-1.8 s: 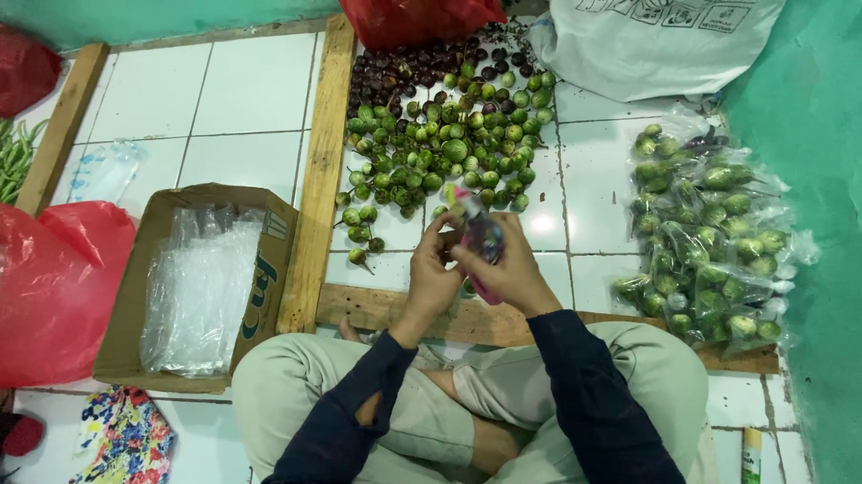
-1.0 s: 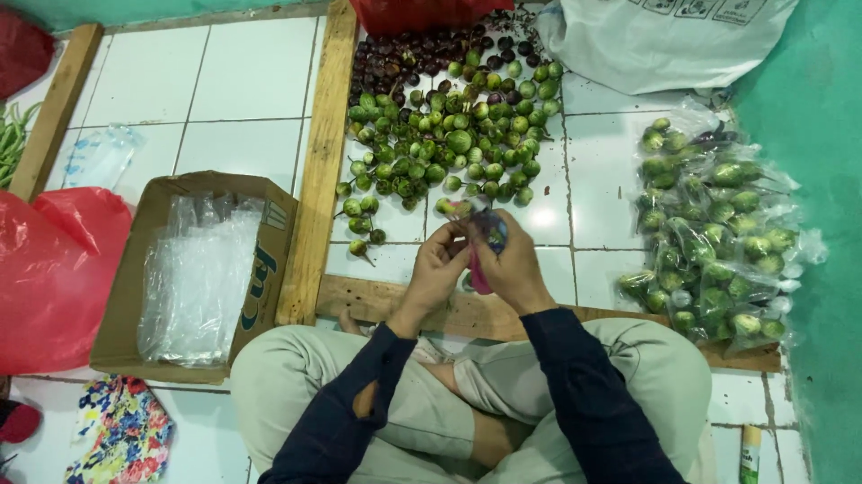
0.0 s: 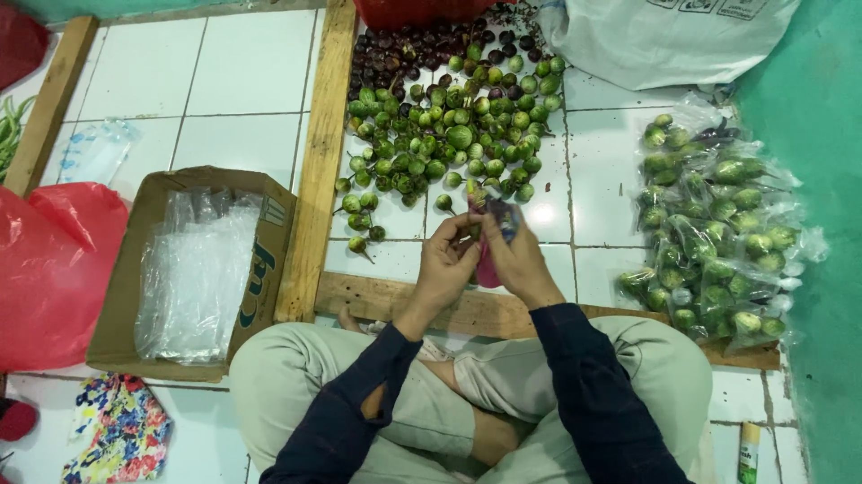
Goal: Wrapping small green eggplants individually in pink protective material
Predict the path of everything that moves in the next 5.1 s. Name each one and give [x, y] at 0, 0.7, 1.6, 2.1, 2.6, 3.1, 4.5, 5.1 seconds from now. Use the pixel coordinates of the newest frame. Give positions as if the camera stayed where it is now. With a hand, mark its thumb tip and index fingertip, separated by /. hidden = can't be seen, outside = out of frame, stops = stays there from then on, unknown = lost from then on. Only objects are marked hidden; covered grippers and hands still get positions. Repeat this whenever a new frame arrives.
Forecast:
pink and floral cloth: [494, 239] [514, 241] [510, 247] [496, 273] [501, 290] stops
small clear plastic bag: hidden hidden hidden hidden hidden hidden [336, 319] [464, 210]
small green eggplant: [474, 231] [475, 240] [464, 258] [460, 266] stops
left hand: [483, 243]/[483, 216] [471, 253]/[481, 230] [478, 301]/[474, 273] [451, 323]/[447, 321] [267, 321]/[270, 312] [143, 353]/[142, 350] [267, 346]/[262, 341] [438, 189]/[442, 192]
right hand: [479, 216]/[482, 214] [505, 219]/[518, 221] [504, 276]/[527, 248] [466, 301]/[469, 295] [265, 320]/[265, 317] [208, 357]/[220, 347] [389, 283]/[410, 237] [467, 219]/[471, 184]

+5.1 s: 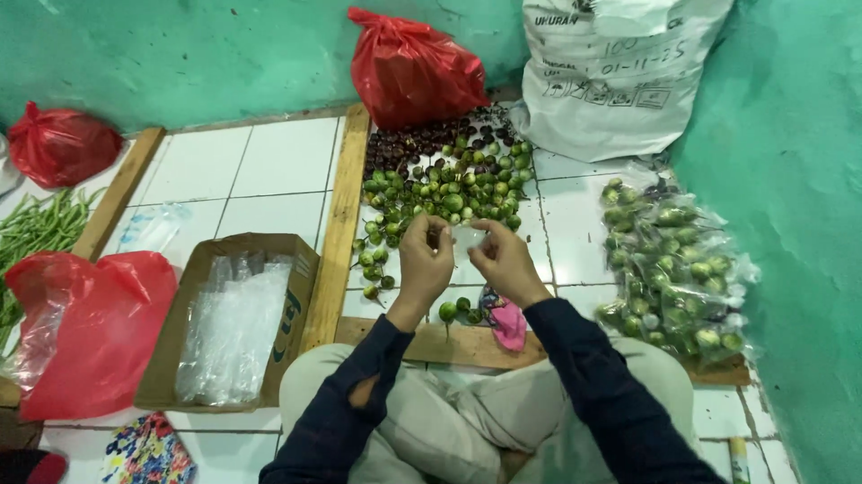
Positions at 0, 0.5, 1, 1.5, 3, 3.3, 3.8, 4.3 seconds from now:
small clear plastic bag: [465, 246] [463, 243] [444, 236] [438, 235] [457, 244] stops
small green eggplant: [463, 305] [463, 305] [463, 305] [463, 305] [458, 258] hidden hidden hidden
left hand: [444, 229]/[447, 230] [449, 233]/[453, 228] [421, 224]/[428, 222] [419, 227]/[423, 226] [442, 228]/[448, 229] stops
right hand: [468, 255]/[469, 228] [477, 240]/[474, 229] [464, 295]/[467, 282] [477, 312]/[478, 314] [473, 233]/[468, 238] [470, 238]/[464, 236] [453, 298]/[451, 303] [451, 317]/[455, 323]

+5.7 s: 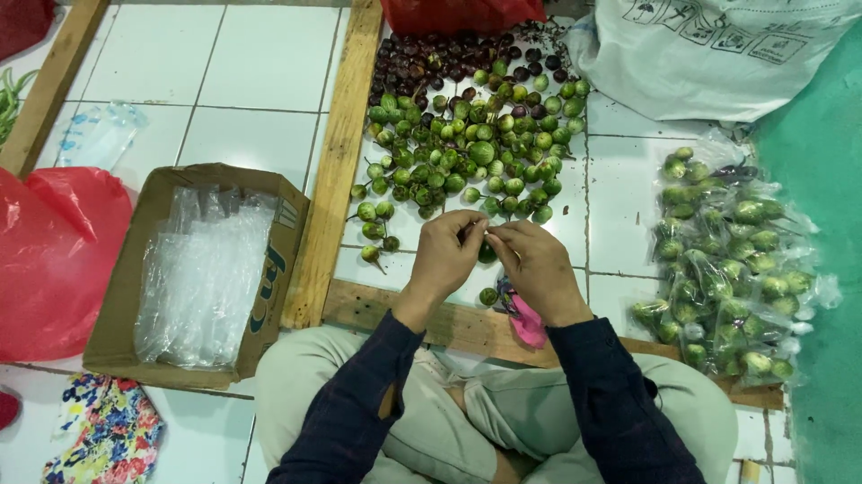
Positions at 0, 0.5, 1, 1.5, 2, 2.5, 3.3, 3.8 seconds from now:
small green eggplant: [488, 296] [488, 296] [488, 296] [492, 279] [497, 261] [503, 242] hidden hidden
left hand: [484, 220]/[490, 223] [475, 236]/[481, 226] [473, 228]/[480, 224] [471, 222]/[476, 219] [472, 224]/[475, 225] [473, 219]/[478, 218] [479, 260]/[478, 246] [475, 232]/[483, 220]
right hand: [490, 238]/[486, 236] [496, 236]/[496, 229] [493, 230]/[493, 221] [488, 303]/[486, 295] [496, 286]/[496, 295] [522, 253]/[515, 245] [507, 231]/[500, 224] [483, 252]/[481, 248]

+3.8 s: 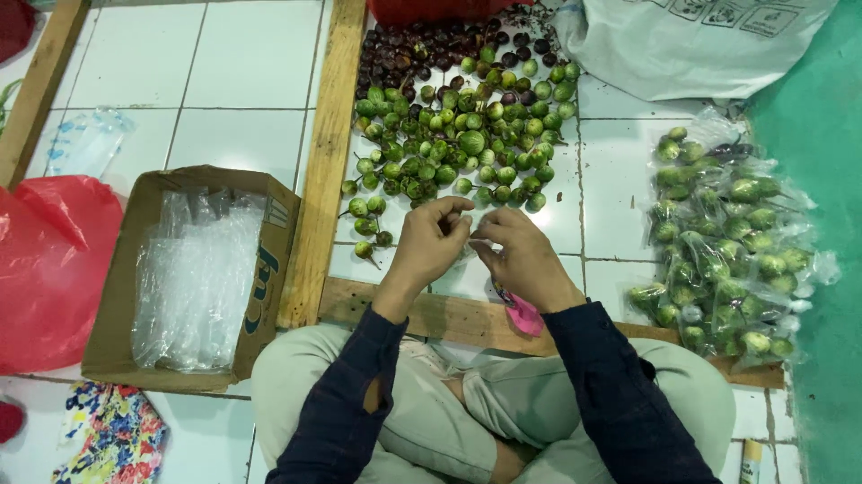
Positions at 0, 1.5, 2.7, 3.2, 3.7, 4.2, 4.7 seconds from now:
small clear plastic bag: [470, 237] [479, 265] [487, 257] [487, 282] [480, 286] [475, 279] [471, 287]
left hand: [466, 225]/[474, 212] [479, 282]/[477, 285] [475, 241]/[492, 230] [475, 277]/[480, 271] [475, 277]/[473, 277] [481, 272]/[478, 268] [471, 266]/[473, 266]
right hand: [475, 244]/[473, 240] [495, 259]/[485, 260] [495, 228]/[493, 224] [475, 288]/[488, 252] [476, 280]/[482, 278] stops

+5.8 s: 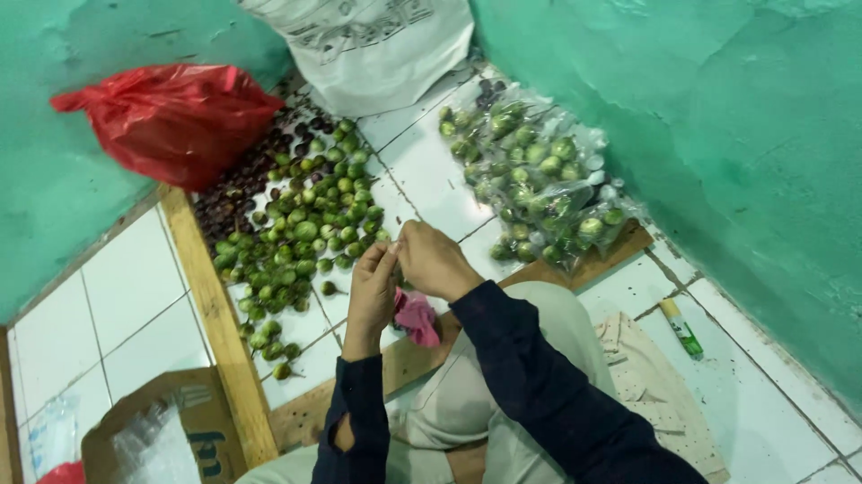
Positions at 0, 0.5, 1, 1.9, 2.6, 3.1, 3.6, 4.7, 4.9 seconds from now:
pink and floral cloth: [415, 316] [415, 316] [415, 316] [394, 318] [390, 317] [382, 318] [326, 298] [330, 329] [336, 326]
small clear plastic bag: [401, 265] [509, 166] [521, 141] hidden hidden hidden hidden hidden hidden
left hand: [397, 244]/[401, 250] [508, 184]/[493, 155] [536, 146]/[511, 117] [369, 363]/[358, 350] [339, 346]/[329, 332] [311, 313]/[299, 295] [321, 295]/[314, 276] [305, 343]/[290, 325] [310, 335]/[290, 316]
right hand: [399, 243]/[405, 247] [550, 154]/[545, 148] [534, 151]/[543, 137] [361, 317]/[374, 297] [375, 342]/[382, 312] [373, 340]/[379, 316] [299, 311]/[307, 277] [286, 334]/[297, 328] [296, 313]/[306, 325]

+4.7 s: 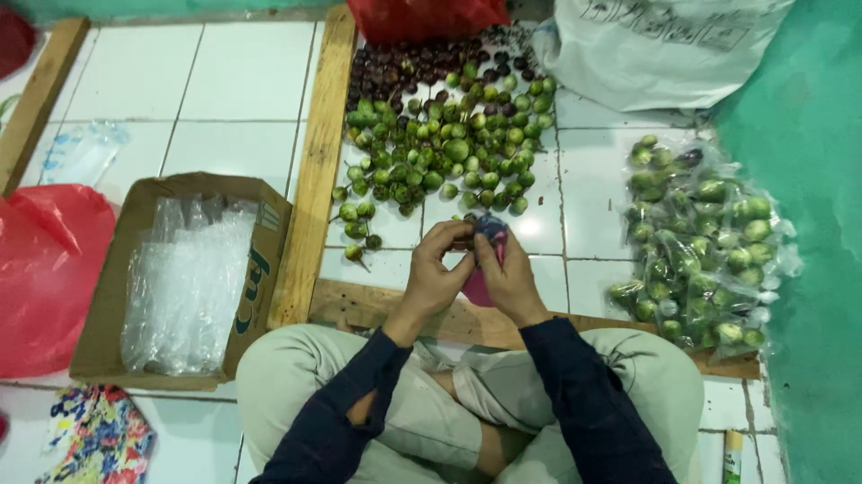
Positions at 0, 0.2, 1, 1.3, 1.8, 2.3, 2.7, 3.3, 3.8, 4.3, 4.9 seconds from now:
pink and floral cloth: [486, 253] [494, 251] [502, 251] [498, 260] [502, 227] [479, 243] [491, 226] [472, 213] [498, 218] [487, 235] [477, 247]
pale green eggplant with stem: hidden hidden [477, 237] [482, 242] [464, 235] [454, 233] [460, 237] [461, 237] [463, 237] hidden hidden
left hand: [473, 251]/[475, 227] [484, 248]/[476, 219] [484, 252]/[482, 233] [490, 252]/[487, 242] [457, 229]/[467, 226] [443, 215]/[462, 220] [451, 223]/[468, 227] [467, 234]/[461, 218] [457, 237]/[459, 222] [470, 237]/[471, 233] [454, 241]/[457, 234]
right hand: [477, 233]/[476, 234] [497, 222]/[487, 237] [494, 219]/[482, 228] [498, 217]/[488, 236] [495, 255]/[510, 197] [472, 248]/[477, 244] [491, 228]/[498, 215] [464, 229]/[475, 199] [495, 216]/[484, 226] [478, 236]/[480, 233] [487, 214]/[477, 225]

